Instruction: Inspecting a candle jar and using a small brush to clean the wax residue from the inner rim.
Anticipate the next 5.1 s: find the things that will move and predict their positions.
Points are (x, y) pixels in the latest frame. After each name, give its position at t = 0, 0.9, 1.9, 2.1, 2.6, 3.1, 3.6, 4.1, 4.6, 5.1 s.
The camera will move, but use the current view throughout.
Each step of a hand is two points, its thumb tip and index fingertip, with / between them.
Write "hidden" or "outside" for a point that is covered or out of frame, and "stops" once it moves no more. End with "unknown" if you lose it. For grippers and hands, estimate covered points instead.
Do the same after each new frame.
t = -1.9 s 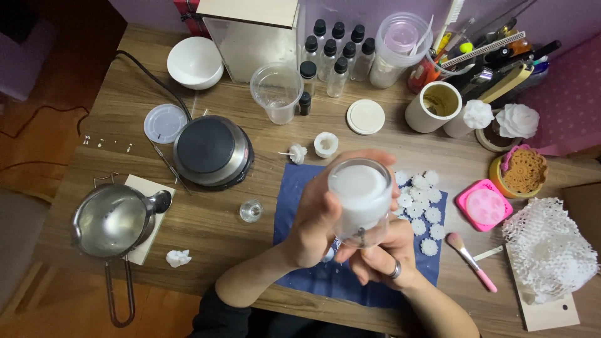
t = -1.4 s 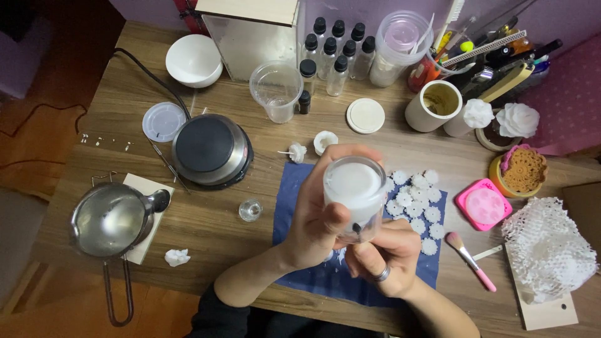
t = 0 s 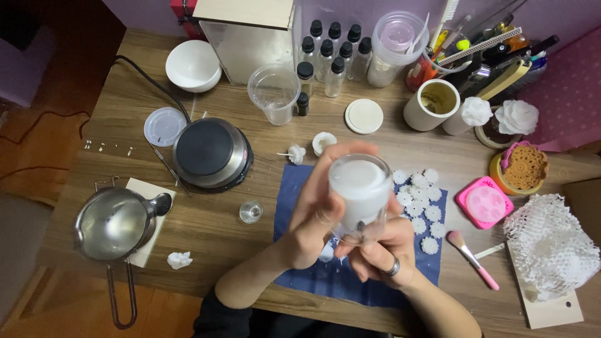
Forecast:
small metal scraping tool: (362, 236) (362, 235) (362, 240) (359, 244) (361, 239) (358, 240) (360, 238) (358, 249) (354, 242) (351, 237)
left hand: (336, 204)/(374, 155) (334, 199)/(381, 153) (341, 214)/(376, 156) (341, 219)/(377, 161) (345, 219)/(376, 160) (338, 212)/(380, 154) (348, 223)/(376, 159) (351, 238)/(385, 168) (351, 223)/(372, 165) (327, 200)/(372, 146)
right hand: (365, 245)/(339, 250) (365, 245)/(339, 248) (364, 250)/(339, 248) (361, 255)/(336, 255) (361, 248)/(353, 254) (361, 250)/(338, 250) (358, 242)/(351, 256) (357, 257)/(342, 262) (352, 242)/(346, 264) (356, 249)/(329, 245)

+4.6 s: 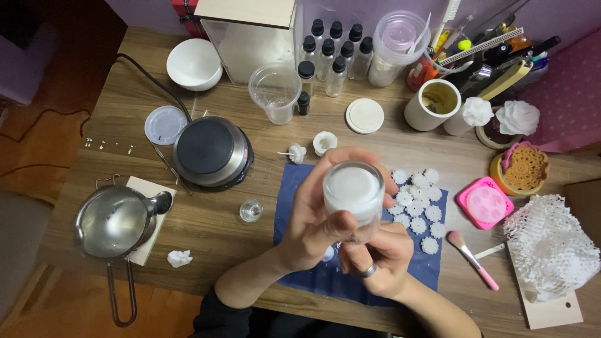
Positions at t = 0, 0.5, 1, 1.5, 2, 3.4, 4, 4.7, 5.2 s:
glass candle jar with white wax: (353, 200) (354, 193) (358, 198) (353, 195) (343, 205) (343, 200) (336, 197) (340, 204) (327, 198)
small metal scraping tool: (353, 239) (350, 235) (351, 234) (348, 235) (345, 246) (348, 237) (341, 233) (341, 241) (340, 234)
left hand: (350, 219)/(372, 162) (326, 197)/(372, 143) (339, 210)/(378, 154) (334, 215)/(372, 146) (311, 233)/(375, 155) (311, 216)/(363, 154) (299, 214)/(348, 152) (301, 247)/(356, 157) (285, 230)/(355, 177)
right hand: (351, 239)/(345, 262) (355, 246)/(328, 242) (352, 239)/(341, 243) (351, 244)/(331, 238) (355, 255)/(334, 256) (351, 245)/(337, 245) (344, 235)/(330, 234) (346, 244)/(332, 246) (344, 236)/(332, 231)

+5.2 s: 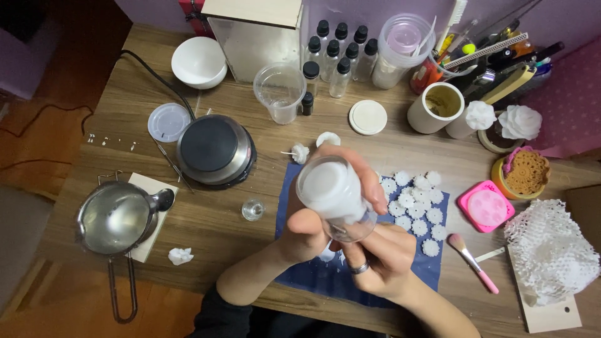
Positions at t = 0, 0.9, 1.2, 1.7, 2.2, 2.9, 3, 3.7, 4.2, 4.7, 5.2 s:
glass candle jar with white wax: (336, 197) (343, 206) (341, 202) (348, 204) (338, 196) (341, 197) (339, 194) (346, 203) (332, 201) (344, 214) (332, 208)
small metal scraping tool: (345, 234) (349, 243) (349, 237) (354, 243) (349, 233) (348, 235) (347, 231) (352, 240) (347, 236) (351, 249) (335, 244)
left hand: (296, 227)/(363, 177) (320, 243)/(359, 168) (312, 230)/(352, 167) (314, 218)/(373, 163) (312, 221)/(357, 157) (328, 228)/(358, 159) (324, 227)/(352, 151) (315, 225)/(370, 173) (314, 228)/(354, 173) (327, 245)/(377, 183) (307, 243)/(356, 178)
right hand: (349, 235)/(336, 230) (353, 246)/(340, 252) (354, 238)/(340, 244) (358, 251)/(344, 252) (353, 241)/(339, 237) (351, 240)/(333, 234) (350, 236)/(334, 228) (352, 247)/(342, 264) (348, 240)/(339, 249) (352, 251)/(343, 263) (343, 251)/(336, 258)

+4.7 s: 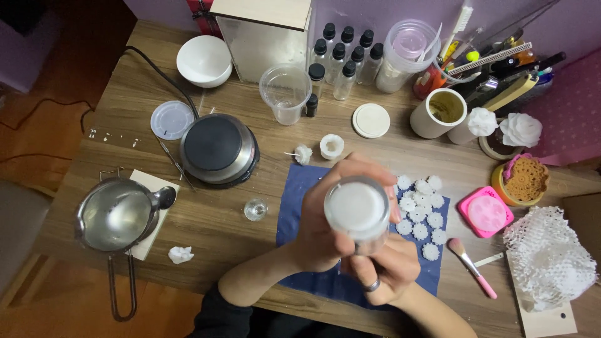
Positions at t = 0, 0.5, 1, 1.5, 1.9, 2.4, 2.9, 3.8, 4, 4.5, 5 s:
glass candle jar with white wax: (358, 214) (347, 208) (362, 201) (356, 199) (366, 206) (358, 211) (351, 208) (359, 208) (366, 210) (369, 198) (372, 204)
small metal scraping tool: (357, 250) (341, 245) (358, 235) (356, 233) (364, 243) (362, 248) (356, 249) (355, 244) (354, 243) (364, 231) (364, 237)
left hand: (344, 244)/(390, 184) (326, 241)/(369, 179) (336, 212)/(383, 159) (325, 212)/(374, 158) (340, 222)/(385, 168) (335, 232)/(377, 176) (320, 227)/(370, 173) (328, 218)/(374, 168) (342, 229)/(376, 170) (333, 203)/(384, 146) (353, 224)/(383, 162)
right hand: (358, 251)/(349, 264) (350, 251)/(341, 258) (363, 242)/(354, 253) (361, 242)/(350, 245) (365, 248)/(355, 258) (366, 255)/(356, 265) (361, 257)/(352, 267) (363, 255)/(354, 262) (363, 250)/(355, 262) (370, 242)/(355, 237) (370, 244)/(360, 256)

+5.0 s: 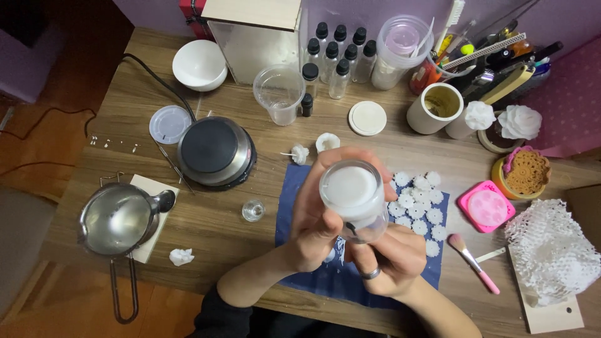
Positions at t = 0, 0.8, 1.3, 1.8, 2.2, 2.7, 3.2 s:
glass candle jar with white wax: (354, 200) (357, 205) (353, 197) (334, 201) (326, 194) (336, 197) (336, 191)
small metal scraping tool: (355, 235) (354, 239) (356, 228) (342, 233) (344, 221) (350, 228) (354, 218)
left hand: (331, 221)/(366, 159) (328, 222)/(372, 165) (323, 208)/(366, 150) (314, 219)/(355, 172) (301, 188)/(353, 156) (313, 191)/(362, 146) (314, 186)/(355, 140)
right hand: (360, 241)/(352, 253) (359, 245)/(351, 257) (358, 234)/(351, 243) (344, 245)/(329, 237) (347, 237)/(333, 228) (350, 244)/(340, 251) (354, 232)/(348, 256)

